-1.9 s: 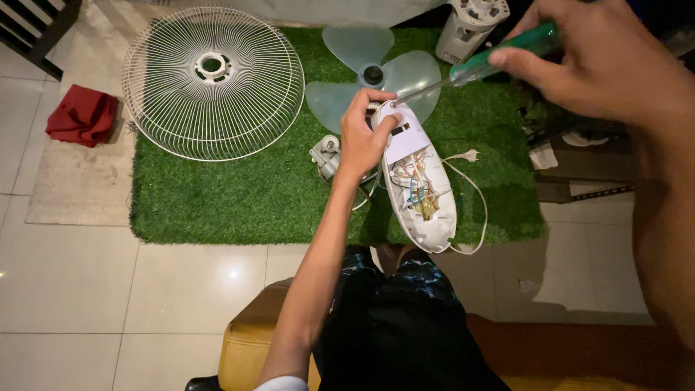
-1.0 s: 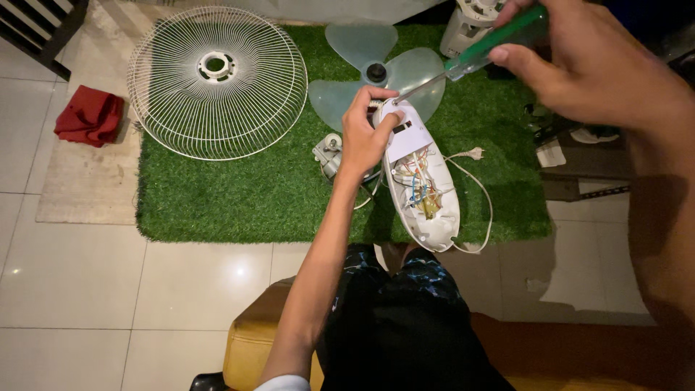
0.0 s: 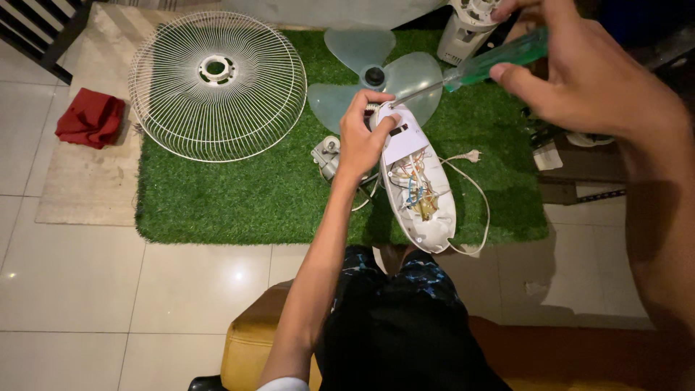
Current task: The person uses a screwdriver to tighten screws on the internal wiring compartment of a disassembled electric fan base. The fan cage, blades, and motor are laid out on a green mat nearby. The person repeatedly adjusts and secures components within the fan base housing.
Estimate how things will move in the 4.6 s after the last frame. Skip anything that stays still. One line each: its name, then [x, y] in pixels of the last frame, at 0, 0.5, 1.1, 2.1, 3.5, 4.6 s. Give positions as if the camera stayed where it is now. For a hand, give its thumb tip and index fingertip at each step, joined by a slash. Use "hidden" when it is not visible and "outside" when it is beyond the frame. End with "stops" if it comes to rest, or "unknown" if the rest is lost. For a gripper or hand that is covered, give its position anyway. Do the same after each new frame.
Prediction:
right hand: [492, 68]/[509, 23] [502, 79]/[507, 30] [501, 63]/[510, 29] [503, 81]/[509, 26] [498, 75]/[520, 47] [490, 84]/[499, 49]

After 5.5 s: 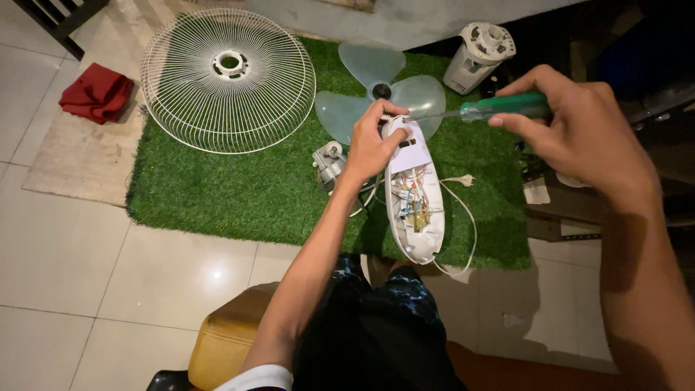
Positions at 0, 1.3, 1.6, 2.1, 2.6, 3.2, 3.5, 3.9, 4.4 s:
green-handled screwdriver: [480, 110] [488, 113] [481, 117] [485, 117] [480, 119] [473, 119] [481, 127] [477, 123] [475, 121]
right hand: [500, 125]/[511, 96] [516, 109]/[531, 94] [504, 132]/[514, 104] [515, 113]/[524, 117] [503, 140]/[511, 105] [493, 131]/[506, 112] [503, 125]/[514, 128] [507, 141]/[502, 108] [499, 142]/[497, 110]

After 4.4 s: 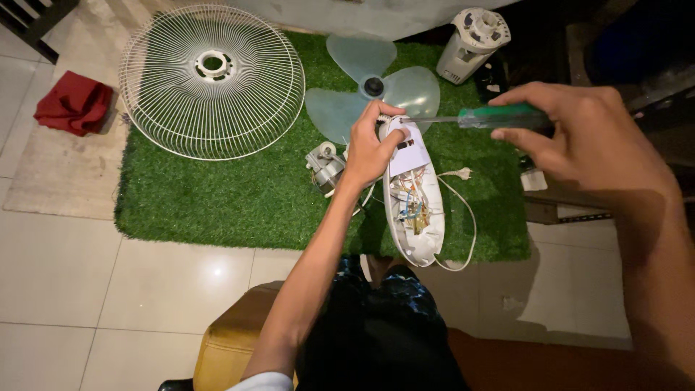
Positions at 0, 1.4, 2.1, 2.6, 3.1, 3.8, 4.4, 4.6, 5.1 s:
green-handled screwdriver: [476, 117] [473, 114] [487, 127] [491, 131] [491, 132] [499, 173] [493, 196] [492, 196] [485, 195]
left hand: [403, 132]/[397, 115] [407, 134]/[401, 118] [407, 134]/[402, 119] [407, 136]/[401, 120] [403, 134]/[398, 117] [403, 139]/[400, 123] [405, 143]/[402, 128] stops
right hand: [501, 138]/[498, 104] [500, 133]/[500, 99] [499, 139]/[508, 122] [503, 138]/[522, 146] [506, 127]/[513, 134] [513, 187]/[506, 186] [484, 212]/[499, 200] [484, 214]/[497, 201] [450, 217]/[452, 207]

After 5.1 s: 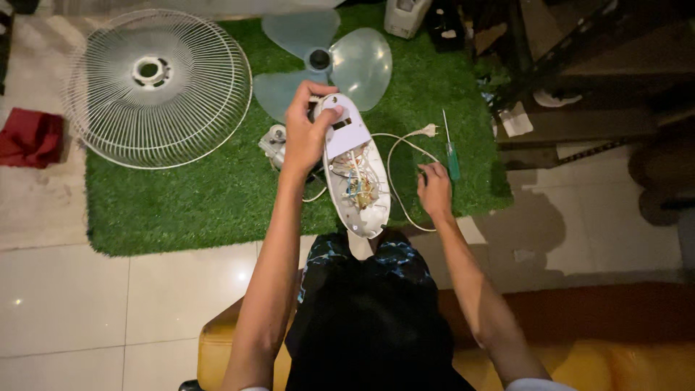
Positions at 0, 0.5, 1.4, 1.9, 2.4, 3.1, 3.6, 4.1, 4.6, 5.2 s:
left hand: [337, 111]/[333, 94] [333, 112]/[329, 96] [353, 145]/[288, 95] [354, 143]/[287, 94] [358, 145]/[290, 93] [355, 144]/[299, 91] stops
right hand: [420, 176]/[420, 165] [410, 148]/[408, 143] [366, 122]/[366, 113] [366, 124]/[365, 116] [367, 123]/[368, 115] [371, 124]/[370, 114] [369, 128]/[369, 119] [369, 130]/[368, 120] stops

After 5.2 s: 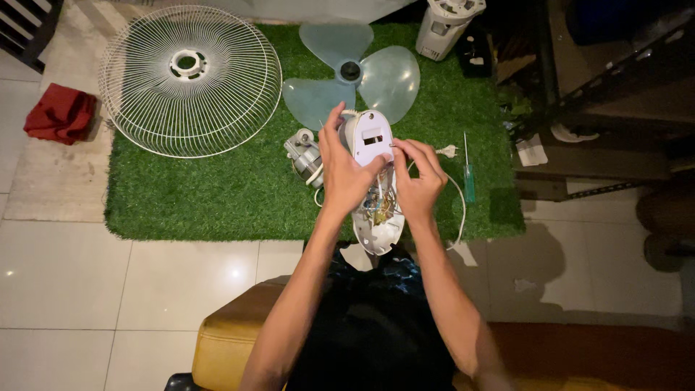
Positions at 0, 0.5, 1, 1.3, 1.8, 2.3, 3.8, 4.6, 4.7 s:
right hand: [396, 151]/[398, 139] [395, 151]/[396, 140] [392, 152]/[393, 139] [391, 151]/[392, 139] [392, 151]/[391, 140] [394, 147]/[394, 139] [441, 173]/[446, 163] [464, 198]/[478, 180] [471, 197]/[483, 179]

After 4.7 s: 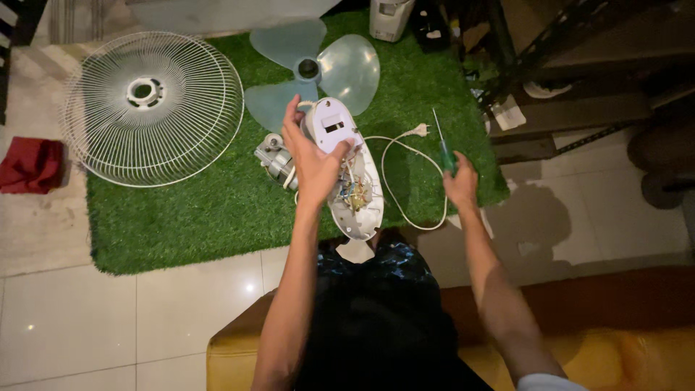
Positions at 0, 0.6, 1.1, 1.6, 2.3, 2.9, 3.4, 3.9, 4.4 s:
green-handled screwdriver: [444, 146] [457, 124] [431, 128] [423, 154] [428, 151] [457, 167] [443, 154] stops
right hand: [449, 170]/[457, 150] [498, 136]/[482, 133] [486, 128]/[476, 130] [454, 162]/[466, 153] [457, 159]/[470, 152] [480, 182]/[481, 179] [436, 176]/[445, 164] [376, 185]/[374, 177] [379, 184]/[378, 179]

